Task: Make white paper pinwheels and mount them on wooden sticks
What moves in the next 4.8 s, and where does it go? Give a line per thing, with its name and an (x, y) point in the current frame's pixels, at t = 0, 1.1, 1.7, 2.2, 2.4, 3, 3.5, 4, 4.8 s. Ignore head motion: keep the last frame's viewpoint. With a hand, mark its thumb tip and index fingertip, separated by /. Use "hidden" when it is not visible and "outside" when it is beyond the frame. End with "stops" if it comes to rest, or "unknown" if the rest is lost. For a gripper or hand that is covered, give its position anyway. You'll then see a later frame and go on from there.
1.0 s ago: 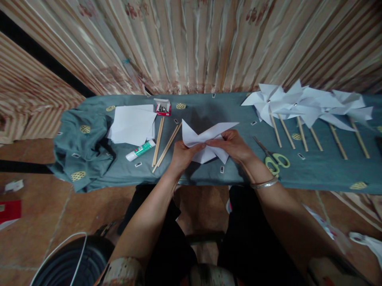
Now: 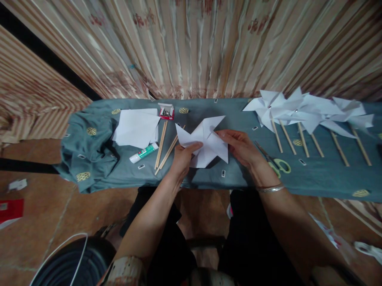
white paper pinwheel: (204, 143) (198, 143) (170, 134) (126, 131) (124, 132) (123, 132) (129, 131) (170, 131) (198, 127)
left hand: (204, 144)/(200, 141) (200, 141)/(195, 141) (170, 134)/(168, 134) (125, 132)/(122, 128) (122, 133)/(119, 128) (120, 133)/(119, 129) (127, 132)/(123, 128) (170, 131)/(166, 129) (199, 127)/(196, 126)
right hand: (218, 135)/(214, 137) (213, 130)/(211, 130) (195, 121)/(193, 124) (167, 118)/(167, 122) (168, 116)/(170, 119) (165, 115)/(167, 120) (170, 111)/(171, 118) (217, 142)/(215, 144) (217, 143)/(215, 141)

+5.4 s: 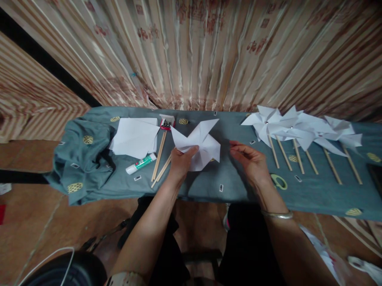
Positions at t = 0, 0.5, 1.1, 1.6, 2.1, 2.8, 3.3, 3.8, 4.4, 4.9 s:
white paper pinwheel: (200, 146) (212, 157) (213, 158) (215, 159) (215, 159) (214, 161) stops
small metal thumbtack: (230, 145) (218, 158) (221, 158) (223, 160) (222, 160) (216, 162) stops
left hand: (200, 146)/(197, 144) (214, 157)/(211, 155) (213, 159)/(210, 156) (216, 161)/(211, 158) (216, 162)/(212, 157) (216, 162)/(211, 159) (216, 162)/(211, 160) (216, 163)/(211, 160) (217, 164)/(212, 162) (214, 163)/(210, 160)
right hand: (231, 152)/(231, 151) (218, 159)/(220, 159) (222, 159)/(222, 157) (223, 161)/(223, 159) (224, 161)/(223, 160) (217, 164)/(218, 163) (217, 164)/(218, 163) (218, 165)/(218, 164) (216, 164)/(217, 164) (214, 163)/(218, 160)

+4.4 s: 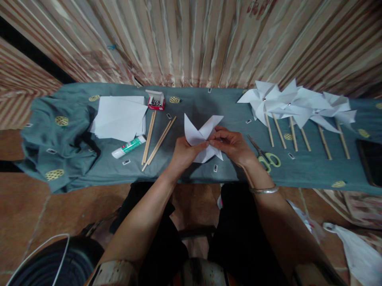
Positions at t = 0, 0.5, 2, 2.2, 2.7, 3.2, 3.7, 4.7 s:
right hand: (208, 143)/(209, 143) (206, 142)/(211, 139) (206, 139)/(210, 130) (206, 139)/(210, 129) (204, 138)/(208, 131) (204, 139)/(205, 137) stops

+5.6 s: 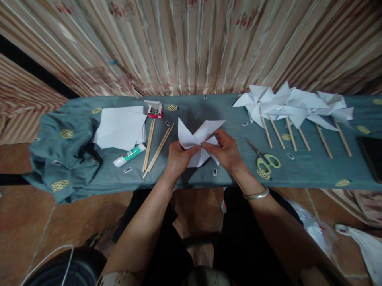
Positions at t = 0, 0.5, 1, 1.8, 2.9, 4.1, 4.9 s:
white paper pinwheel: (201, 145) (200, 145) (201, 149) (212, 140) (226, 172) (230, 207) (228, 200)
wooden stick: (161, 147) (161, 147) (161, 147) (159, 146) (193, 159) (197, 190) (201, 194)
small metal thumbtack: (201, 145) (200, 146) (202, 149) (212, 140) hidden hidden hidden
left hand: (202, 146)/(198, 142) (201, 147)/(198, 143) (202, 150)/(200, 147) (175, 134)/(177, 132) (210, 146)/(202, 141) (221, 177)/(215, 176) (218, 187)/(212, 178)
right hand: (202, 144)/(206, 134) (199, 146)/(205, 137) (202, 151)/(203, 142) (212, 142)/(215, 134) (236, 174)/(231, 164) (243, 199)/(252, 187) (242, 196)/(258, 178)

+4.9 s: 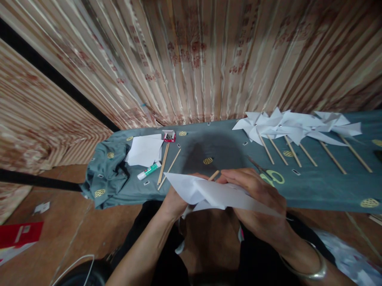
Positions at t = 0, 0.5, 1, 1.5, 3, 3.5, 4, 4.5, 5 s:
white paper pinwheel: (214, 195) (215, 195) (214, 194) (213, 177) (208, 178) (207, 180) (205, 190) (207, 193) (207, 194)
wooden stick: (198, 195) (200, 194) (200, 194) (192, 199) (194, 207) (190, 202) (190, 194) (192, 193) (193, 193)
left hand: (209, 187)/(207, 183) (208, 188)/(207, 185) (209, 190)/(204, 187) (211, 183)/(210, 187) (206, 185)/(208, 186) (206, 188)/(204, 189) (202, 179)/(203, 176) (203, 182)/(203, 178) (205, 181)/(205, 180)
right hand: (224, 192)/(221, 173) (224, 192)/(223, 172) (225, 191)/(221, 173) (216, 176)/(217, 172) (208, 179)/(209, 174) (208, 180)/(207, 181) (214, 188)/(207, 184) (214, 189)/(208, 180) (213, 191)/(206, 180)

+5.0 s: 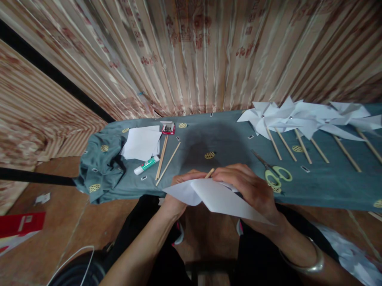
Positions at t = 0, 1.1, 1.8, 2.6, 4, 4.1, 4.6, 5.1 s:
white paper pinwheel: (210, 195) (211, 189) (210, 174) (206, 178) (195, 178) stops
wooden stick: (194, 194) (195, 194) (191, 203) (190, 212) (194, 210) (194, 211) (194, 208) (193, 204)
left hand: (207, 180)/(207, 179) (207, 182)/(205, 179) (210, 182)/(208, 182) (206, 191)/(205, 186) (196, 209)/(201, 205) (196, 209)/(201, 205) (194, 208)/(202, 205) (193, 205)/(201, 206)
right hand: (217, 192)/(209, 180) (219, 184)/(211, 181) (210, 176)/(209, 169) (206, 181)/(208, 178) (197, 177)/(203, 175) stops

